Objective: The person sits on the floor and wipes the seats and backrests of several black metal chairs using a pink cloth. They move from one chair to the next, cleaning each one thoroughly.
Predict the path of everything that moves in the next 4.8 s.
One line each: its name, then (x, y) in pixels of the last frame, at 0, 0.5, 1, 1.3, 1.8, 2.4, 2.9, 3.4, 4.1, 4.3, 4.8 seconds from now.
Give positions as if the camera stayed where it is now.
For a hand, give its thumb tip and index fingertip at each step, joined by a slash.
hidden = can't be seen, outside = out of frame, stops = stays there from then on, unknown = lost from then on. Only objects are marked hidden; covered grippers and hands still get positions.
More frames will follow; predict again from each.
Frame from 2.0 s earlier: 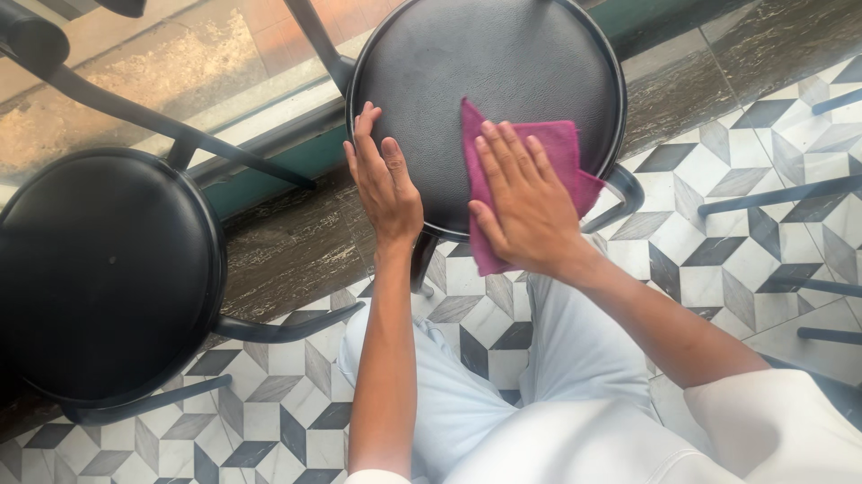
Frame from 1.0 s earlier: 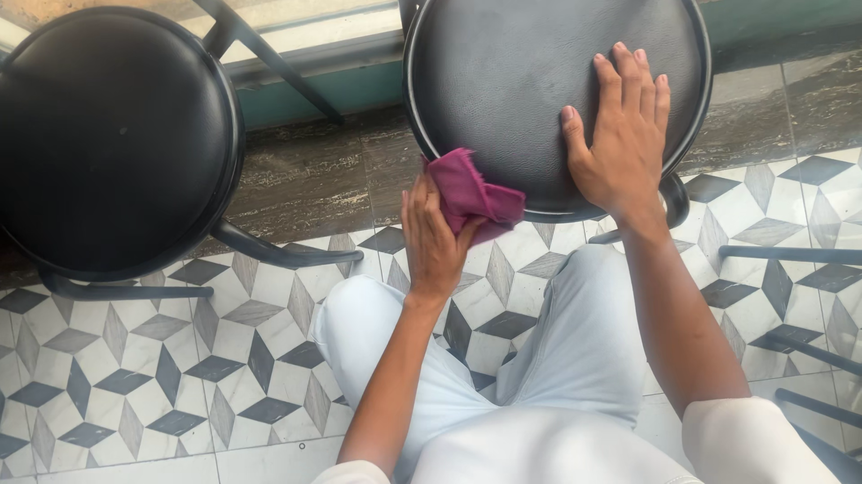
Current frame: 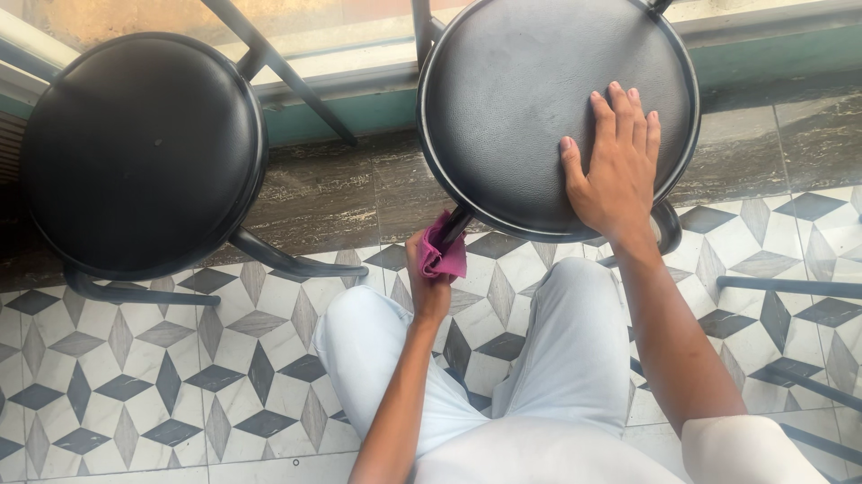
pink cloth: (442, 253) (506, 143) (604, 87) outside outside outside outside outside outside outside outside
left hand: (452, 245)/(442, 228) (540, 142)/(503, 100) (559, 65)/(561, 40) (573, 60)/(559, 6) (577, 66)/(560, 16) (567, 63)/(550, 12) (562, 57)/(547, 4) (563, 66)/(532, 17) (572, 56)/(530, 3) (556, 54)/(524, 15) (521, 42)/(519, 21)
right hand: (566, 142)/(598, 93) (581, 138)/(602, 99) (629, 80)/(631, 71) outside outside outside outside outside outside outside outside

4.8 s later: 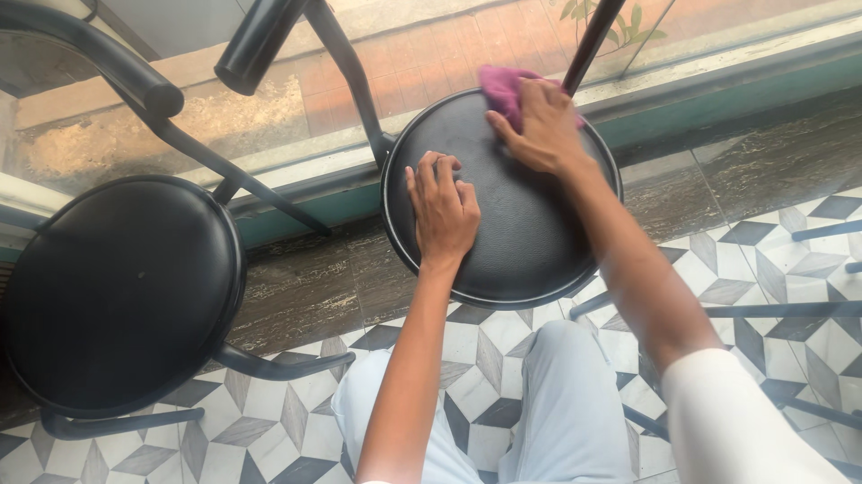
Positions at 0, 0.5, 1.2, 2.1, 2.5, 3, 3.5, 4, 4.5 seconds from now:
pink cloth: (519, 95) (603, 139) (617, 9) (583, 129) (543, 200) (576, 248) (579, 224) (568, 156) (562, 160)
left hand: (462, 186)/(456, 170) (480, 188)/(466, 165) (494, 195)/(476, 159) (492, 198)/(477, 161) (481, 195)/(469, 163) stops
right hand: (497, 121)/(522, 107) (587, 165)/(615, 138) (586, 25)/outside (575, 140)/(590, 110) (530, 218)/(540, 177) (565, 264)/(592, 216) (561, 245)/(602, 186) (567, 162)/(609, 122) (554, 157)/(589, 118)

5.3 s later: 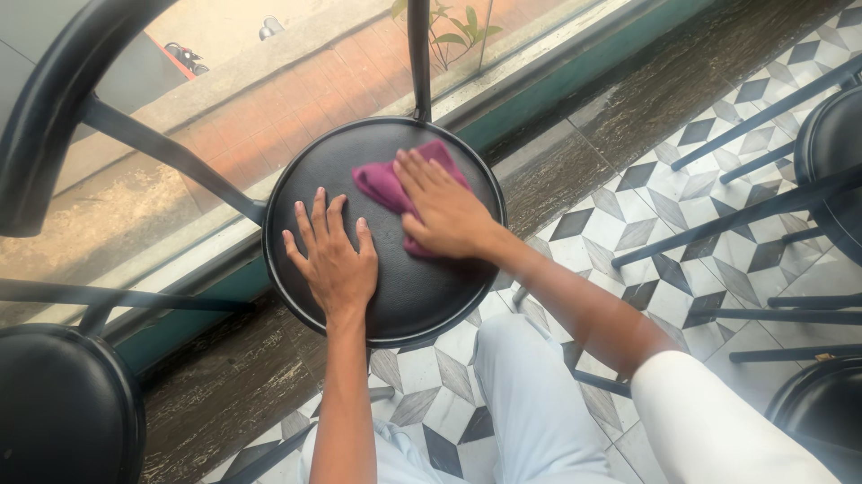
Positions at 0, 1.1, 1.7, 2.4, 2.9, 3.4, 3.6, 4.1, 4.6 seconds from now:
pink cloth: (411, 186) (417, 189) (407, 180) (407, 281) (409, 247) (410, 229) (450, 232) (317, 199) (312, 225)
left hand: (363, 225)/(343, 200) (350, 221)/(340, 205) (340, 221)/(334, 208) (335, 223)/(332, 214) (333, 231)/(340, 217) (359, 250)/(336, 220) (348, 249)/(308, 220) (335, 252)/(295, 231) (302, 268)/(263, 240)
right hand: (407, 217)/(401, 158) (394, 203)/(395, 146) (387, 198)/(383, 142) (401, 319)/(374, 258) (401, 264)/(383, 205) (398, 249)/(385, 191) (439, 246)/(429, 187) (296, 200)/(288, 161) (300, 250)/(273, 210)

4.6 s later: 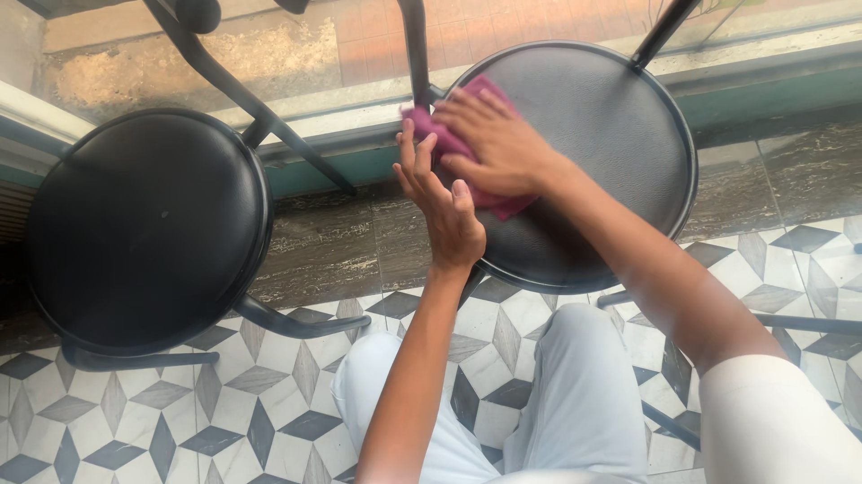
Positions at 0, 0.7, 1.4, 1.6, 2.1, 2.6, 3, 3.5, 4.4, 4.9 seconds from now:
pink cloth: (471, 145) (628, 217) (616, 123) (565, 247) (543, 169) (528, 112) (626, 132) (549, 279) (666, 296) (647, 312)
left hand: (460, 186)/(433, 140) (483, 189)/(464, 141) (502, 200)/(489, 151) (491, 188)/(477, 147) (484, 181)/(462, 140) (489, 181)/(450, 131) (503, 194)/(488, 160) (497, 185)/(494, 160) (501, 188)/(501, 167) (518, 186)/(517, 166)
right hand: (450, 165)/(441, 112) (615, 213)/(628, 158) (601, 111)/(631, 53) (543, 270)/(531, 202) (521, 188)/(519, 118) (496, 109)/(504, 53) (612, 110)/(631, 63) (514, 302)/(543, 245) (651, 299)/(678, 281) (643, 314)/(646, 297)

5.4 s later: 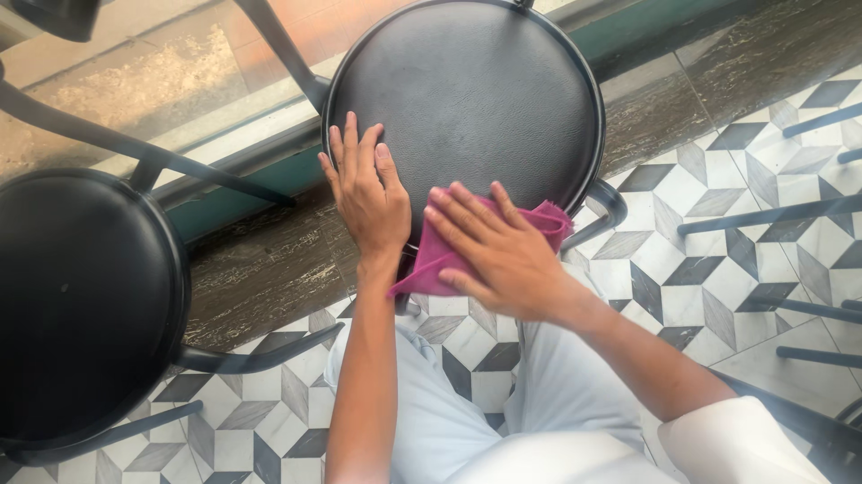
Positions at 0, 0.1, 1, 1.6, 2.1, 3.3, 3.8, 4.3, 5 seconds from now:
pink cloth: (478, 250) (517, 159) (447, 141) (402, 101) (501, 185) (540, 173) (529, 67) (533, 53) (519, 60)
left hand: (381, 149)/(382, 129) (377, 151)/(379, 134) (363, 160)/(320, 114) (382, 151)/(323, 115) (356, 143)/(344, 103) (390, 151)/(363, 109) (391, 154)/(365, 111) (395, 152)/(367, 108) (352, 143)/(336, 107)
right hand: (437, 266)/(433, 191) (471, 161)/(480, 101) (387, 175)/(358, 133) (349, 117)/(332, 78) (470, 197)/(464, 137) (531, 173)/(557, 116) (500, 47)/(513, 19) (520, 32)/outside (466, 54)/outside

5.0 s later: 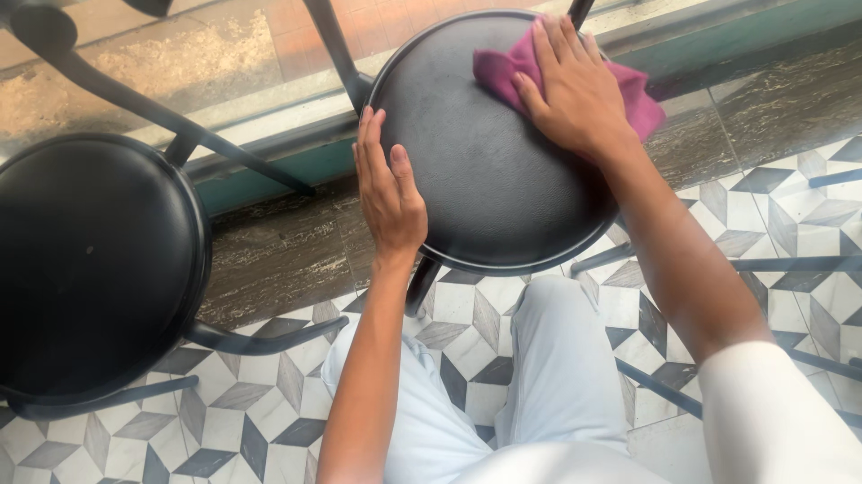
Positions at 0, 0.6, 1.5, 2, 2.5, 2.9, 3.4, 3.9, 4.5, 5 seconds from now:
pink cloth: (566, 86) (525, 216) (572, 189) (543, 101) (459, 84) (451, 112) (530, 134) (622, 158) (599, 103) (636, 187)
left hand: (394, 148)/(382, 112) (416, 140)/(413, 125) (450, 159)/(429, 142) (441, 176)/(405, 140) (446, 178)/(429, 153) (429, 158)/(397, 134) (448, 153)/(429, 116) (455, 154)/(419, 117) (457, 160)/(411, 121) (479, 116)/(456, 100)
right hand: (515, 75)/(536, 16) (465, 247)/(460, 188) (517, 175)/(561, 112) (504, 80)/(518, 40) (420, 70)/(423, 36) (409, 118)/(399, 80) (498, 133)/(492, 86) (633, 137)/(646, 114) (589, 63)/(614, 48) (660, 167)/(648, 154)

